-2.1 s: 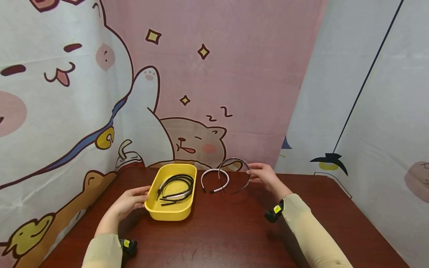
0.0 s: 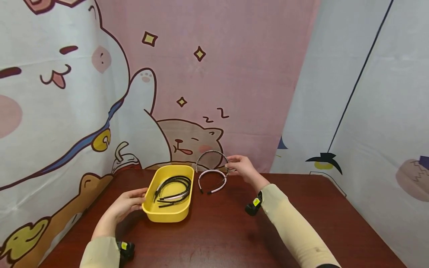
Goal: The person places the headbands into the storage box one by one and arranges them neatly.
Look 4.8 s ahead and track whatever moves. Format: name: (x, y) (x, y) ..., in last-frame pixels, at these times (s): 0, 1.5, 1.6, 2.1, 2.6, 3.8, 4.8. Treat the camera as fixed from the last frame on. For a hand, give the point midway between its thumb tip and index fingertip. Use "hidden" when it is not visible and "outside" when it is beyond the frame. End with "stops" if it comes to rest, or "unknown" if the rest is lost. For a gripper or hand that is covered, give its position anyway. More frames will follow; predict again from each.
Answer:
thin black toothed headband: (212, 165) (191, 160) (190, 160) (185, 161) (179, 168) (176, 180) (174, 187)
right hand: (231, 163) (209, 159) (208, 158) (203, 159) (197, 166) (190, 175) (198, 176)

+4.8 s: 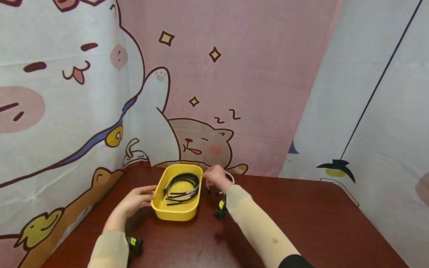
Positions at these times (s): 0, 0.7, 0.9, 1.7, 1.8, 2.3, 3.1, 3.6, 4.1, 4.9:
right hand: (207, 176) (227, 167) (234, 168) (239, 176) stops

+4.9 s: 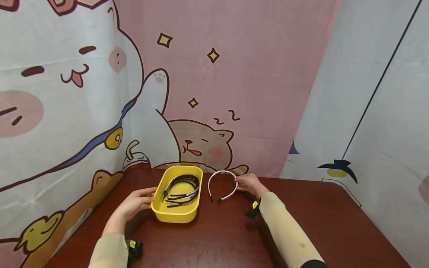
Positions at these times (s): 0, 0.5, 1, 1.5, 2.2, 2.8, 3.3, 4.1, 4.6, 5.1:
pale pink headband with black tips: (223, 185) (224, 180) (222, 171) (213, 169) (209, 169) (203, 168) (198, 168) (190, 170) stops
right hand: (240, 180) (242, 175) (240, 168) (232, 166) (228, 166) (222, 166) (217, 166) (210, 168) (209, 168) (207, 169)

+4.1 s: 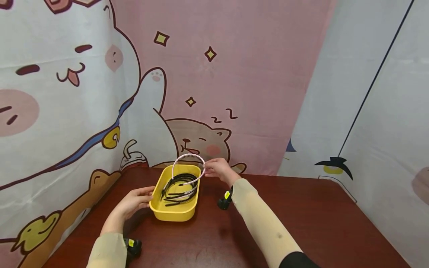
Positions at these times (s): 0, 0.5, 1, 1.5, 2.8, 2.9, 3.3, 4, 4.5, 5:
pale pink headband with black tips: (188, 169) (187, 169) (185, 170) (184, 171) (182, 176) (181, 177) (182, 179) (182, 183) (182, 187) (182, 187)
right hand: (208, 166) (207, 167) (205, 168) (204, 170) (201, 175) (200, 175) (201, 177) (200, 177) (201, 177) (208, 174)

